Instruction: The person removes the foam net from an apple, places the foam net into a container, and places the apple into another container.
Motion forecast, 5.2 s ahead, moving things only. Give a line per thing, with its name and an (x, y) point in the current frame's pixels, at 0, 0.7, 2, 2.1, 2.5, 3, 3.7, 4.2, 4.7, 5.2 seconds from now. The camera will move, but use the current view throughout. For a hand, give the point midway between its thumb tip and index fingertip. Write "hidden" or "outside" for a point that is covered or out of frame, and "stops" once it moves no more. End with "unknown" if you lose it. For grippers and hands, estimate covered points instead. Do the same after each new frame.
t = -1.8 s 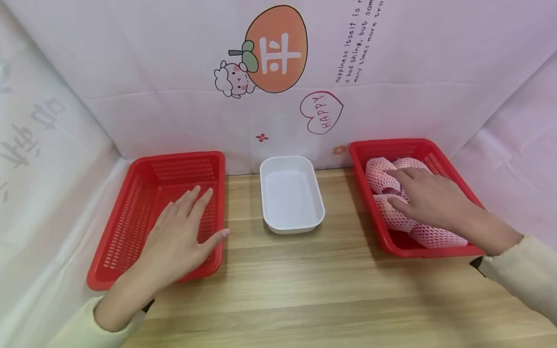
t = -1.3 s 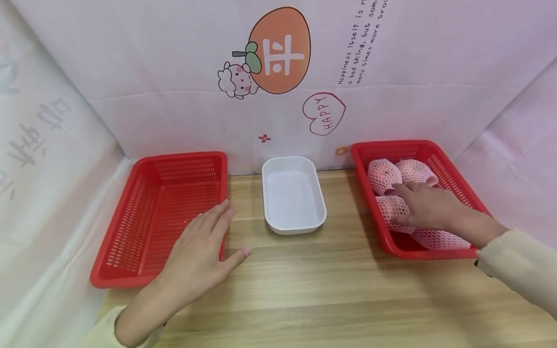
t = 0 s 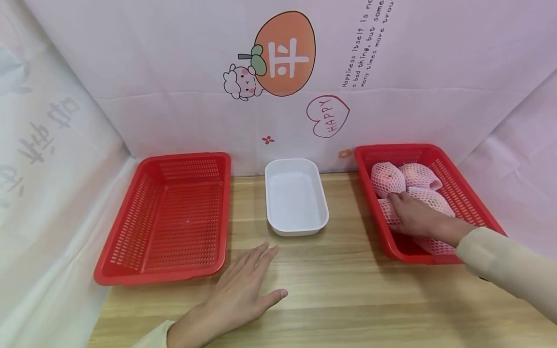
red apple: (393, 213) (395, 204) (349, 222) (342, 227) (320, 251) (304, 266) (303, 269) (302, 270) (306, 269) (307, 269)
white foam net: (391, 213) (393, 204) (347, 222) (340, 227) (317, 251) (303, 266) (302, 269) (300, 270) (306, 269) (308, 269)
left hand: (287, 268) (282, 267) (277, 256) (276, 255) (275, 256) (278, 261) (281, 262) stops
right hand: (392, 213) (397, 204) (351, 220) (345, 227) (323, 252) (309, 267) (306, 270) (304, 271) (317, 265) (318, 266)

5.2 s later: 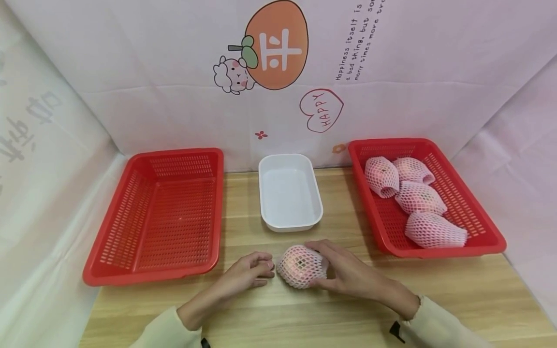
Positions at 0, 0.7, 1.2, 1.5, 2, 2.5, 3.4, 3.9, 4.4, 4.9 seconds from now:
red apple: (301, 266) (301, 266) (301, 266) (302, 266) (303, 266) (300, 266) (292, 265) (287, 263) (279, 262) (265, 264)
white foam net: (302, 266) (303, 266) (303, 266) (304, 266) (306, 266) (303, 266) (298, 264) (296, 262) (293, 261) (306, 245)
left hand: (277, 263) (285, 269) (287, 264) (289, 262) (294, 262) (296, 261) (291, 260) (286, 257) (281, 256) (270, 257)
right hand: (312, 262) (314, 263) (314, 263) (315, 264) (315, 263) (314, 264) (313, 261) (316, 259) (316, 255) (329, 235)

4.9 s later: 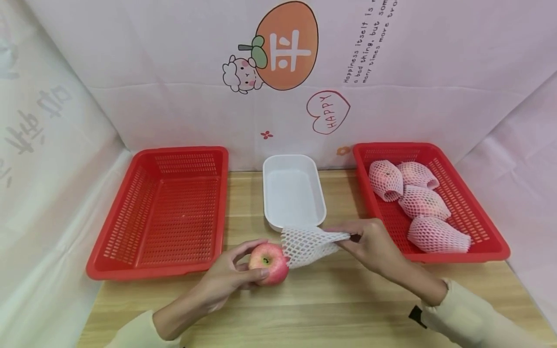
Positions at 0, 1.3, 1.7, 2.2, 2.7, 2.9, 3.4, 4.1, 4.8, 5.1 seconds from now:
red apple: (269, 264) (173, 184) (161, 166) (170, 169) (191, 177) (193, 177) (198, 178) stops
white foam net: (310, 246) (307, 160) (301, 158) (291, 166) (284, 171) (283, 173) (284, 175) stops
left hand: (274, 257) (173, 175) (165, 155) (174, 159) (193, 167) (196, 168) (201, 170) stops
right hand: (334, 236) (326, 150) (316, 148) (309, 156) (302, 161) (300, 161) (300, 165) (300, 162) (303, 159) (315, 154)

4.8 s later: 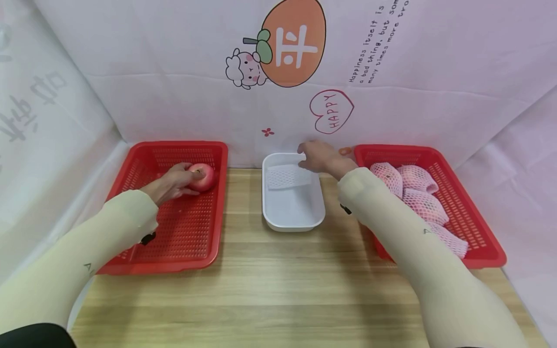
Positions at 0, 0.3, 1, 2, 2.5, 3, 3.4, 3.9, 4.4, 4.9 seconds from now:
red apple: (387, 178) (387, 178) (387, 178) (383, 182) (382, 180) (382, 178) (383, 167) (375, 157) (333, 183) (299, 241)
white foam net: (388, 179) (388, 179) (388, 179) (382, 186) (381, 184) (381, 183) (381, 171) (372, 158) (329, 183) (295, 241)
left hand: (204, 168) (201, 168) (195, 164) (206, 166) (214, 169) (225, 179) (241, 197) (260, 219) (260, 219) (269, 234)
right hand: (305, 158) (317, 154) (370, 150) (379, 178) unknown

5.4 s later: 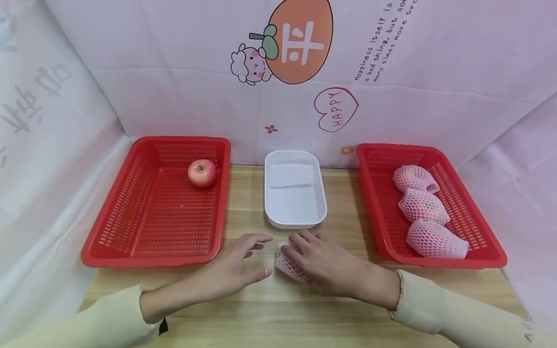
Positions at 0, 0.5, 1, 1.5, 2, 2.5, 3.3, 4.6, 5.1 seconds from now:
red apple: (297, 263) (295, 268) (296, 269) (299, 267) (303, 266) (302, 265) (301, 267) (288, 267) (285, 262)
left hand: (278, 254) (279, 261) (276, 260) (278, 261) (279, 267) (283, 264) (293, 265) (291, 269) (287, 264)
right hand: (299, 266) (296, 274) (296, 272) (300, 266) (315, 263) (315, 265) (311, 265) (305, 266) (308, 262)

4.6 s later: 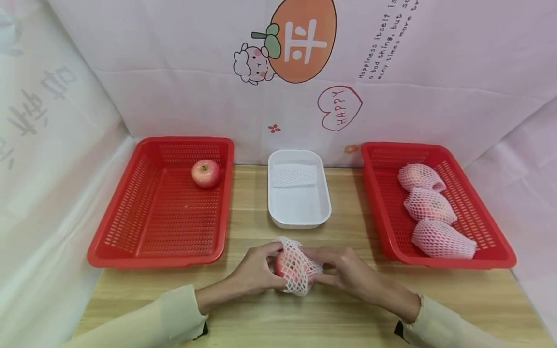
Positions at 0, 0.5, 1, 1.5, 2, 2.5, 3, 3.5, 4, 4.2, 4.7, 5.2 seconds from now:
red apple: (292, 267) (289, 262) (281, 260) (269, 254) (252, 244) (218, 202) (177, 159) (164, 158) (174, 166) (175, 167) (177, 171) (177, 172)
white foam net: (298, 266) (295, 261) (292, 260) (299, 254) (313, 227) (312, 189) (311, 168) (304, 165) (294, 176) (292, 181) (293, 185) (293, 186)
left hand: (295, 269) (291, 264) (281, 258) (279, 252) (259, 240) (225, 197) (183, 151) (170, 151) (180, 162) (179, 163) (184, 168) (186, 171)
right hand: (309, 266) (312, 262) (319, 258) (331, 249) (342, 222) (340, 184) (333, 160) (322, 156) (311, 169) (309, 174) (308, 181) (312, 183)

